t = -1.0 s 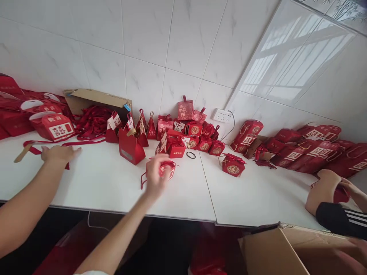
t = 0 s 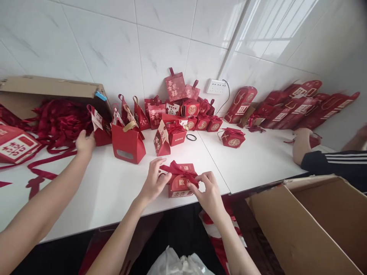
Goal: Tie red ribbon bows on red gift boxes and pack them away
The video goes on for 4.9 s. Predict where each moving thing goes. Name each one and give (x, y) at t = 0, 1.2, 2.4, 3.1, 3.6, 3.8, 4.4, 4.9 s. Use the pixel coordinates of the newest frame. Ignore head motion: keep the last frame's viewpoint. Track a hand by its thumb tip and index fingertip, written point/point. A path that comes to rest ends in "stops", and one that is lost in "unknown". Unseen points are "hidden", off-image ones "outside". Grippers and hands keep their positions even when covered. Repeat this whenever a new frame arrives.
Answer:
large cartoon couple gift box with red loop: (162, 140) (162, 140) (162, 140) (226, 192) (242, 202) (244, 200) (267, 204) (276, 223)
left hand: (169, 172)/(166, 160) (176, 112)/(186, 118) (180, 174)/(181, 174) (202, 151)/(205, 149) (247, 172)/(242, 171) (262, 173)/(256, 165) (294, 183)/(289, 183) (296, 184)/(293, 172)
right hand: (189, 184)/(194, 183) (227, 125)/(209, 130) (187, 164)/(189, 168) (240, 145)/(223, 149) (285, 175)/(248, 169) (266, 199)/(254, 194) (270, 210)/(276, 199) (307, 208)/(313, 200)

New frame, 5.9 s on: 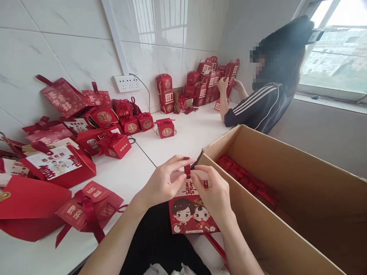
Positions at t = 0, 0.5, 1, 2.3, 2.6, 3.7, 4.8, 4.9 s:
large cartoon couple gift box with red loop: (192, 205) (200, 204) (259, 187) hidden hidden hidden hidden hidden
red window gift box with gold loop: (32, 209) (32, 209) (32, 209) (32, 209) (33, 213) (112, 250) (131, 218) (128, 219)
left hand: (184, 174)/(196, 158) (191, 175)/(207, 161) (219, 161)/(224, 157) (153, 186)/(156, 174) outside (66, 195)/(78, 195) (110, 180)/(120, 157) (108, 179)/(119, 157)
right hand: (195, 174)/(194, 169) (203, 176)/(201, 171) (288, 190)/(280, 188) unknown

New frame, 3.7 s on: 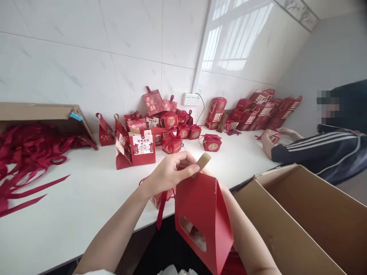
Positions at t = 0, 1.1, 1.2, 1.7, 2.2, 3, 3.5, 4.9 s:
red window gift box with gold loop: (202, 220) (208, 204) (206, 204) (197, 200) (194, 203) (197, 202) (197, 205) hidden
left hand: (198, 168)/(195, 171) (211, 169)/(221, 155) (210, 168)/(221, 155) (211, 162)/(209, 153) (205, 161)/(208, 158) (199, 168)/(210, 156) (198, 168)/(210, 156) (316, 205)/(329, 198)

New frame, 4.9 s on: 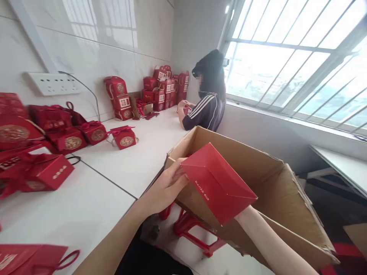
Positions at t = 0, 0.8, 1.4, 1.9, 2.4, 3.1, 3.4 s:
red gift box with white printed flap: outside outside outside (18, 193) (112, 183) (124, 199) (127, 207)
left hand: (190, 174)/(199, 159) (189, 180)/(184, 166) outside outside (112, 196)/(112, 189) (108, 191)/(120, 178) (109, 188)/(119, 175)

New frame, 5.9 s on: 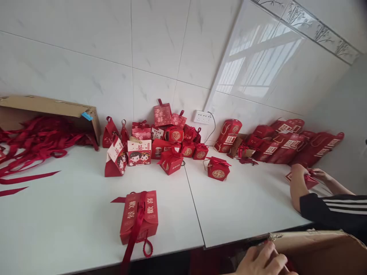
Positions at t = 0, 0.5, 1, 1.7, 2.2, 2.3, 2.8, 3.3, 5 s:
small cartoon couple gift box with red loop: (116, 158) (112, 158) (196, 202) (198, 225) (199, 226) (199, 226) (199, 227) (199, 229) hidden
left hand: outside (112, 150)/(106, 147) (167, 202)/(174, 199) (204, 206)/(204, 205) (205, 208)/(211, 205) (205, 208)/(211, 205) (205, 211)/(213, 205) (206, 213)/(214, 209) outside/(287, 264)

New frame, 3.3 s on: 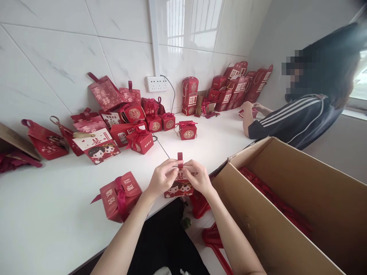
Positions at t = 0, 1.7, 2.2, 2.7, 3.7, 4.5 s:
small cartoon couple gift box with gold loop: (97, 146) (97, 146) (97, 146) (98, 146) (191, 176) (187, 177)
left hand: (178, 169)/(184, 163) (242, 192)/(239, 172) (169, 166)/(170, 151) (86, 134)/(86, 137) (185, 166)/(183, 165) (186, 163)/(194, 158)

